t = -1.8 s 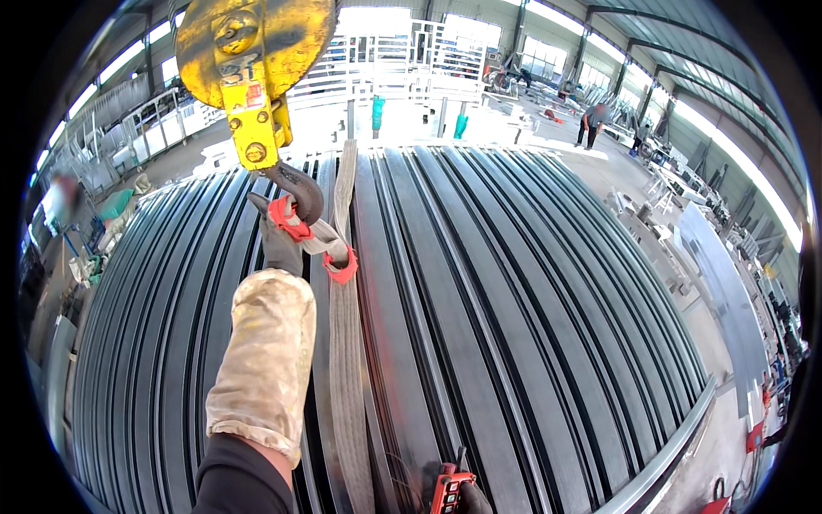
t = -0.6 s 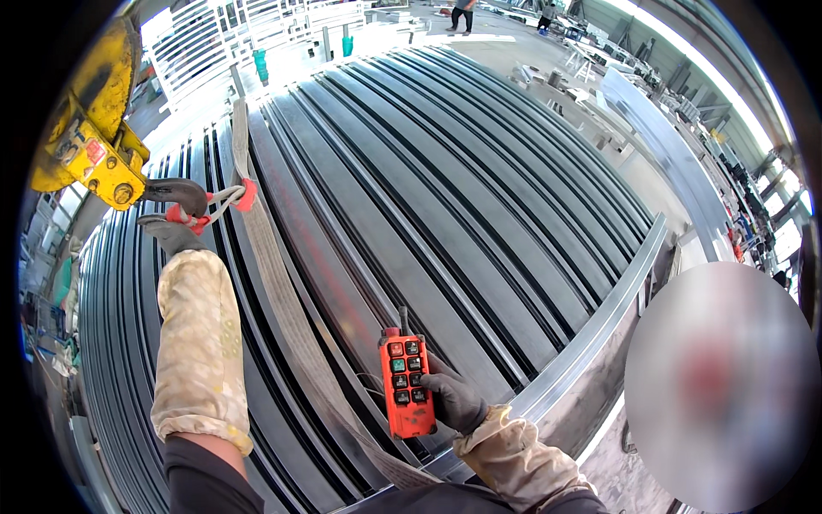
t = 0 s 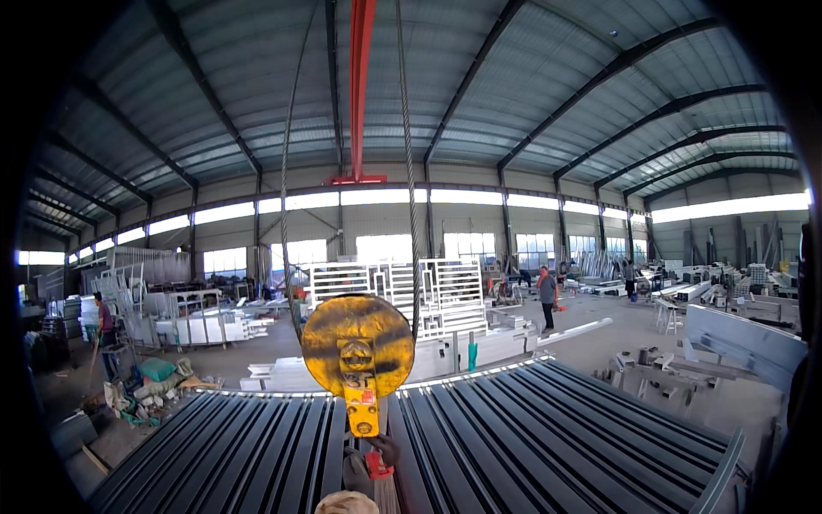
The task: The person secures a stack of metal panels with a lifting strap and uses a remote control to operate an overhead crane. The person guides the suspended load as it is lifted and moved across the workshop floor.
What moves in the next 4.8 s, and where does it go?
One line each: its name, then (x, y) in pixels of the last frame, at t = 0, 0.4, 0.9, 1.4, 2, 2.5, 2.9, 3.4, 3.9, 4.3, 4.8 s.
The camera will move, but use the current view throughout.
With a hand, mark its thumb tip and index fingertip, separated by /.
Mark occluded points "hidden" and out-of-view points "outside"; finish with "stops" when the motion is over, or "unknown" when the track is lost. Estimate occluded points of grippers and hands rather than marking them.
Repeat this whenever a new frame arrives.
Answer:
beige lifting strap with red loops: (381, 483) (368, 484) (358, 500) (372, 510) (376, 475) (377, 463) (380, 471) (380, 492) (374, 479) (384, 504) (394, 500)
yellow crane hook block: (360, 366) (343, 358) (341, 346) (349, 341) (375, 360) (375, 357) (372, 354) (361, 357) (355, 351) (355, 343) (355, 337)
left hand: (363, 455)/(365, 449) (353, 458)/(350, 454) (341, 443)/(338, 437) (356, 437)/(358, 441) (367, 450)/(363, 445) (369, 450)/(367, 450) (369, 451)/(364, 450) (368, 452)/(367, 452) (363, 446)/(356, 441) (371, 437)/(370, 438) (371, 430)/(370, 431)

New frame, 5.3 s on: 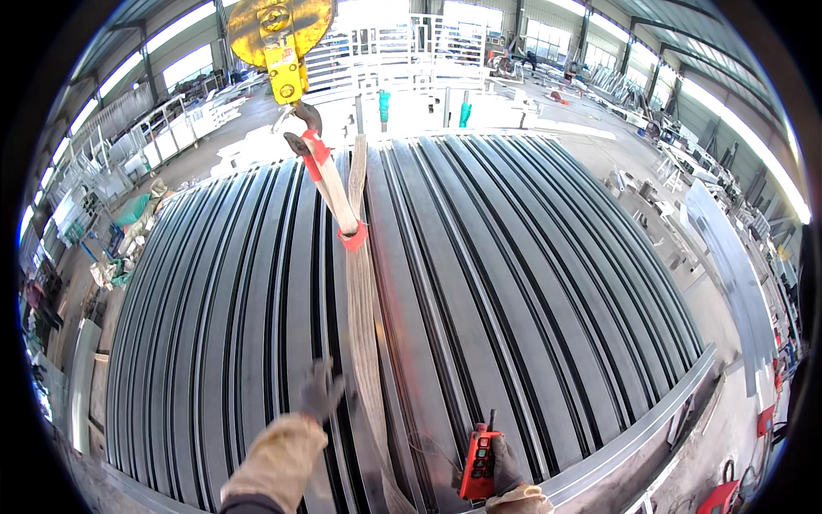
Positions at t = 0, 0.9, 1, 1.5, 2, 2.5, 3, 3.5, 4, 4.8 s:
red crane remote control: (480, 464) outside outside outside outside outside outside outside outside outside
beige lifting strap with red loops: (360, 283) (324, 334) (326, 338) (353, 350) (376, 336) (363, 319) (352, 318) (362, 317) (352, 313) (357, 323)
yellow crane hook block: (281, 45) (185, 6) (183, 4) outside outside outside outside hidden hidden hidden
left hand: (343, 381)/(329, 363) outside/(380, 493) outside/(381, 496) outside/(392, 503) (419, 513)/(404, 492) (430, 505)/(398, 491) (435, 509)/(395, 487) (434, 512)/(397, 489) (433, 508)/(395, 486) outside/(393, 501)
right hand: (501, 436)/(481, 431) outside outside outside outside outside outside outside outside outside/(538, 512)

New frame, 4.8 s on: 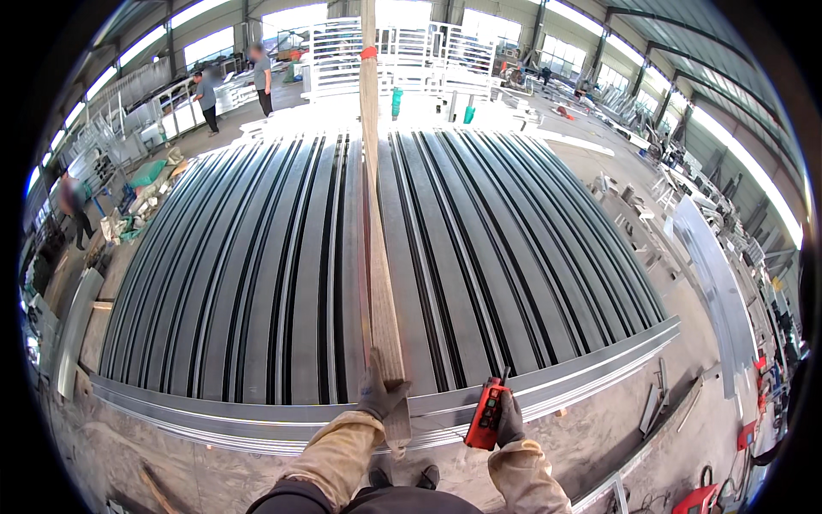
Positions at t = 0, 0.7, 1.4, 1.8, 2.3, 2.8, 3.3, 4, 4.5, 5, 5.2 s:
red crane remote control: (487, 415) (501, 387) (497, 382) (498, 384) (535, 349) (534, 355) (550, 357) (554, 360) (539, 363) (532, 361) (543, 360)
beige lifting strap with red loops: (374, 206) (379, 225) (379, 225) (364, 202) (372, 240) (382, 267) (406, 282) (413, 299) (400, 282) (426, 250) (420, 274)
stack of gray ribbed metal panels: (384, 249) (374, 250) (369, 250) (374, 250) (384, 263) (384, 271) (399, 276) (399, 287) (446, 282) (486, 268) (461, 275)
left hand: (408, 387)/(375, 355) (343, 404)/(332, 383) (342, 409)/(331, 388) (342, 422)/(330, 398) (353, 430)/(341, 420) (380, 438)/(370, 424) (412, 443)/(403, 430) (424, 448)/(416, 436) (418, 444)/(408, 435) (522, 406)/(520, 385) (524, 406)/(516, 385)
right hand: (507, 391)/(495, 387) (512, 359)/(503, 363) (509, 357)/(499, 363) (508, 358)/(499, 361) (537, 325)/(524, 329) (538, 330)/(528, 336) (548, 335)/(540, 344) (551, 340)/(544, 347) (539, 345)/(532, 349) (535, 345)/(529, 345) (543, 344)/(535, 349)

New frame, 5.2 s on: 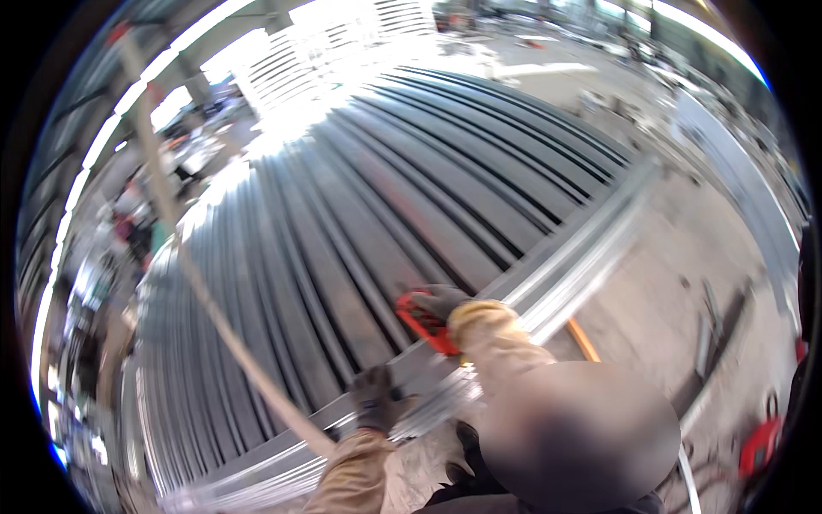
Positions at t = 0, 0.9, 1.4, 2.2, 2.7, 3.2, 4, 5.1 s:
red crane remote control: (426, 321) (434, 319) (432, 320) (439, 319) (439, 324) (439, 328) (447, 306) (408, 272)
beige lifting strap with red loops: (190, 270) (209, 295) (216, 282) (217, 263) (215, 262) (205, 230) (228, 221) (217, 240)
stack of gray ribbed metal panels: (327, 244) (327, 240) (316, 237) (301, 242) (295, 246) (293, 244) (291, 244) (268, 243)
left hand: (415, 401)/(389, 370) (405, 385)/(380, 363) (401, 377)/(376, 361) (402, 376)/(381, 359) (399, 380)/(379, 362) (298, 394)/(260, 393) (314, 391)/(277, 387) (309, 381)/(275, 370)
right hand: (410, 296)/(409, 307) (419, 286)/(416, 302) (418, 300)/(417, 303) (423, 301)/(422, 306) (424, 305)/(422, 306) (425, 308)/(424, 310) (432, 284)/(429, 284) (398, 251)/(406, 240)

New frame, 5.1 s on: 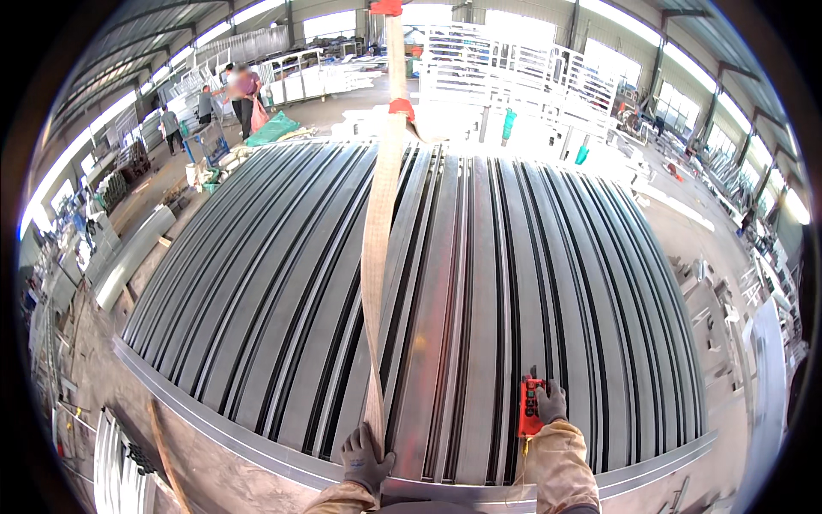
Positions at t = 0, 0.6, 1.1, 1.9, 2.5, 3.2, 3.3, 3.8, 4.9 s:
beige lifting strap with red loops: (375, 251) (379, 231) (347, 270) (390, 262) (413, 267) (403, 281) (400, 282) (375, 282) (406, 268)
stack of gray ribbed metal panels: (426, 289) (380, 269) stops
left hand: (392, 456)/(360, 425) (394, 408)/(362, 381) (375, 421)/(343, 393) (375, 468)/(360, 440) (381, 469)/(370, 441) (375, 457)/(365, 432) (381, 457)/(368, 429) (361, 502)/(357, 497) (370, 429)/(353, 416)
right hand: (539, 389)/(549, 379) (457, 236)/(466, 226) (493, 361)/(511, 343) (516, 417)/(537, 398) (523, 418)/(541, 398) (483, 416)/(498, 390) (424, 422)/(428, 407) (348, 432)/(334, 428) (429, 302)/(433, 291)

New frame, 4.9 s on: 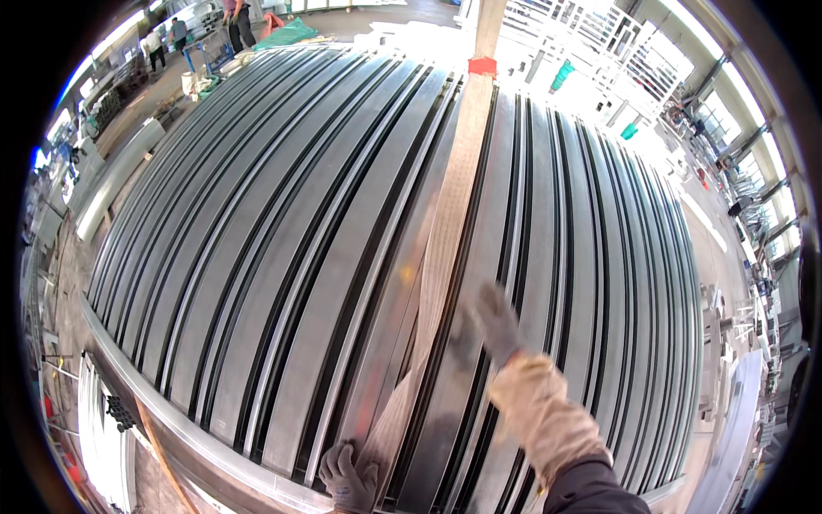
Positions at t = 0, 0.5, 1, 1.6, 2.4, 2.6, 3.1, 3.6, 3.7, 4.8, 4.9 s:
red crane remote control: (561, 444) (561, 444) (561, 444) (561, 444) (561, 444) (561, 444) (561, 444) (559, 439) (557, 429) (518, 476) (517, 475)
beige lifting strap with red loops: (446, 244) (452, 214) (445, 197) (441, 196) (451, 212) (453, 204) (449, 210) (435, 276) (431, 285) (365, 427) (374, 433)
left hand: (375, 464)/(354, 448) (375, 455)/(356, 430) (377, 455)/(357, 432) (377, 452)/(357, 430) (371, 454)/(355, 434) (373, 452)/(360, 431) (375, 456)/(361, 434) (372, 450)/(357, 427) (372, 461)/(352, 435) outside/(331, 483) outside/(339, 483)
right hand: (472, 303)/(479, 285) (492, 75)/(527, 69) (483, 87)/(509, 70) (484, 103)/(509, 88) (462, 140)/(469, 127) (459, 150)/(467, 130) (434, 289)/(460, 267) (527, 444)/(564, 430) (538, 451)/(581, 440) (487, 506)/(525, 506) (488, 505)/(525, 505)

